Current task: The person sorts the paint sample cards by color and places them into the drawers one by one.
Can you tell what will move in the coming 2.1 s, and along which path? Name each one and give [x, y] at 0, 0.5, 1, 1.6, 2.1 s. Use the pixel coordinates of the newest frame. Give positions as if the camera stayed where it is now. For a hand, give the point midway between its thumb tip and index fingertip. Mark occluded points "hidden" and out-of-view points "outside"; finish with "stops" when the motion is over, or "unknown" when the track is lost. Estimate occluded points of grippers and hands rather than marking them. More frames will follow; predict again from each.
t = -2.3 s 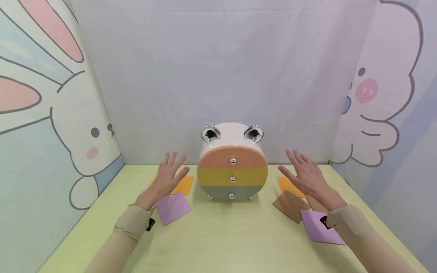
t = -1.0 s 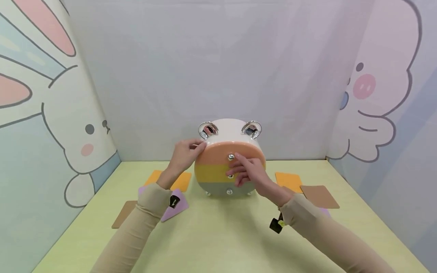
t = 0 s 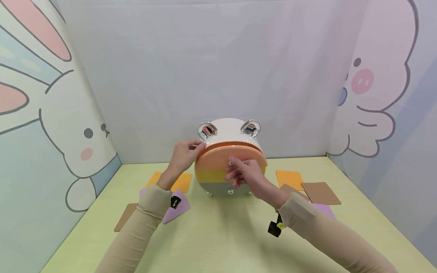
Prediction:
peach-pink drawer with silver knob: [231, 159] [231, 163] [233, 167] [234, 172] [233, 171]
right hand: [228, 166] [230, 175] [231, 184] [232, 191] [277, 177]

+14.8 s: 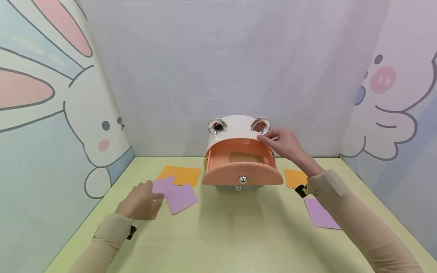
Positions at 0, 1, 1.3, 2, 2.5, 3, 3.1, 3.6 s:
brown paint sample card: [149, 209] [150, 205] [150, 204] [136, 186] [163, 167] [189, 153] [195, 151] hidden

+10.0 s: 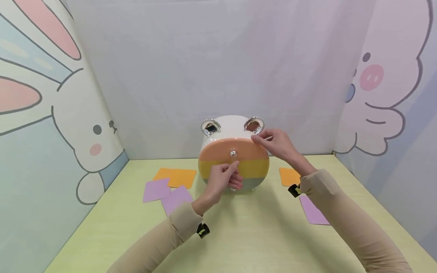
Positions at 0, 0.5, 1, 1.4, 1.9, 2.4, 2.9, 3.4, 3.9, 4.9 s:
yellow drawer with silver knob: [239, 168] [233, 169] [232, 169] [232, 173] [235, 178] [235, 179] [236, 182] [237, 184] stops
left hand: [240, 170] [239, 175] [240, 175] [241, 184] [243, 194] [244, 199] [246, 204] [247, 209] [248, 212] [248, 219]

